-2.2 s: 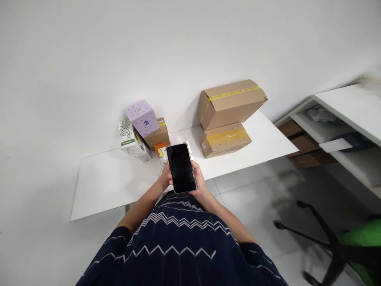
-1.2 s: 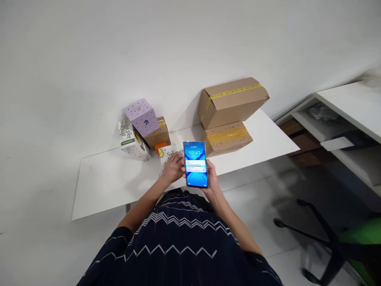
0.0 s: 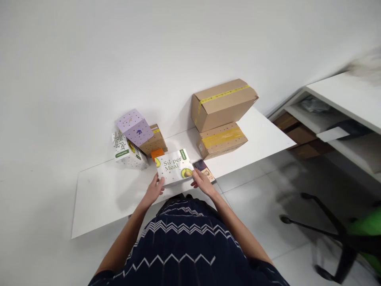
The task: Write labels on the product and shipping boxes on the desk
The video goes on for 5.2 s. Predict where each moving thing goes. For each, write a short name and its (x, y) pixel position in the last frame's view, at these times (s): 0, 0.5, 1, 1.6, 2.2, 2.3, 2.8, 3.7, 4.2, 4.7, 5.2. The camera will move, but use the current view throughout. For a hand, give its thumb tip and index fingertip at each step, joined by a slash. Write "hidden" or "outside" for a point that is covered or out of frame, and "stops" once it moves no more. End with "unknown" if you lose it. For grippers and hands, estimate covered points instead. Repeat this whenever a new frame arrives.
white Super Meal box: (174, 167) (181, 137) (177, 131) (170, 134) stops
large cardboard box with yellow tape: (223, 105) (223, 105) (223, 105) (221, 105) (200, 117) (184, 132) (164, 173) (163, 179) (171, 189) (174, 162) (167, 168)
left hand: (163, 176)/(160, 173) (172, 145)/(168, 141) (171, 147)/(165, 140) (195, 129)/(191, 120) (187, 158)/(190, 138) (179, 167)/(184, 149) (176, 188)/(180, 179) (147, 180)/(145, 173) (140, 187)/(147, 176) (148, 192)/(154, 180) (161, 190)/(154, 180)
right hand: (194, 170)/(191, 170) (197, 137)/(195, 136) (194, 136)/(193, 134) (243, 99)/(249, 99) unknown

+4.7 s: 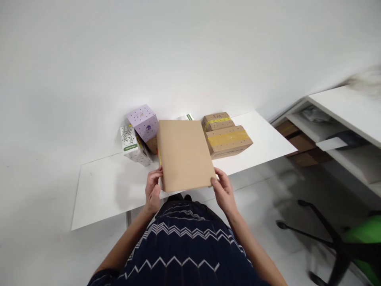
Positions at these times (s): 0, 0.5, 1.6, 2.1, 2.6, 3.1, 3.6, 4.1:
large cardboard box with yellow tape: (185, 156) (172, 164) (173, 162) (175, 161) stops
black pen: hidden hidden (200, 168) (203, 160) (196, 161) (195, 162) (203, 158) hidden
left hand: (156, 185)/(161, 174) (164, 186)/(158, 176) (183, 180)/(183, 173) (186, 179)/(188, 173) stops
right hand: (209, 180)/(208, 169) (191, 187)/(194, 179) (200, 168)/(200, 169) (191, 160)/(190, 158) (186, 163)/(185, 164) (185, 162)/(184, 165) (192, 157)/(191, 159) (196, 177)/(197, 176)

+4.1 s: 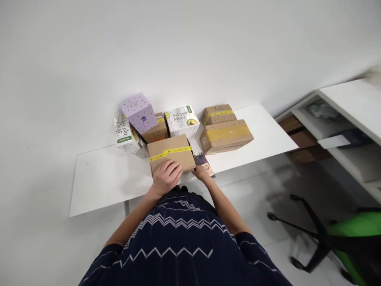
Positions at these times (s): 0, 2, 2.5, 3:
smartphone: (205, 165) (176, 180) (178, 175) (188, 171)
right hand: (193, 170)/(194, 169) (184, 168)/(168, 173) (185, 166)/(168, 169) (197, 163)/(178, 165)

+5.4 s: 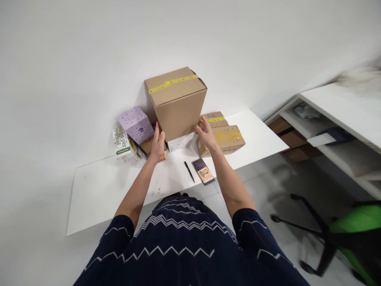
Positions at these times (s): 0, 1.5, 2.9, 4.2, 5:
black pen: (189, 171) (258, 148) (192, 162) (202, 170) (201, 172)
dotted cardboard box with wide yellow tape: (223, 141) (230, 132) (171, 157) (176, 166) (178, 165)
left hand: (163, 132)/(159, 121) (215, 149)/(212, 143) (161, 163)/(158, 156) (160, 166)/(165, 164) (166, 168)/(167, 167)

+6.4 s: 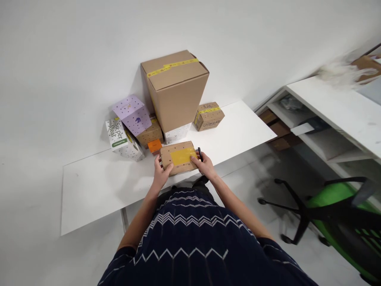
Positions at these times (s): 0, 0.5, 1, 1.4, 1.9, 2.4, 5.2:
smartphone: (198, 156) (198, 156) (198, 156) (198, 156) (198, 156) (198, 156) (182, 160)
black pen: (201, 156) (233, 148) (198, 148) (198, 148) (196, 149) (215, 141) hidden
dotted cardboard box with wide yellow tape: (179, 157) (179, 156) (177, 155) (175, 154) (175, 153) (177, 154) (168, 153)
left hand: (173, 163)/(161, 154) (185, 165)/(188, 159) (194, 167)/(192, 155) (193, 167)/(191, 155) (192, 167)/(191, 155) (195, 170)/(190, 158) (171, 160)/(181, 169)
right hand: (190, 156)/(193, 154) (232, 138)/(218, 142) (189, 146)/(189, 146) (189, 147)/(186, 147) (187, 146)/(185, 147) (205, 138)/(200, 142) (190, 153)/(177, 158)

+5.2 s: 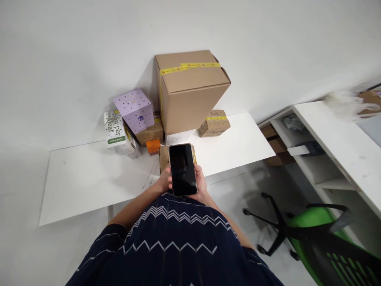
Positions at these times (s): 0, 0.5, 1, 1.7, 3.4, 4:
smartphone: (183, 169) (183, 169) (190, 168) (200, 161) (203, 165) (203, 165)
dotted cardboard box with wide yellow tape: (167, 159) (167, 159) (167, 159) (179, 159) (178, 158) (179, 153)
small cardboard box with yellow tape: (214, 123) (214, 123) (214, 123) (214, 123) hidden (219, 128)
right hand: (191, 162)/(176, 164) (191, 162)/(174, 163) (200, 160)/(182, 160) (197, 165)/(202, 160) unknown

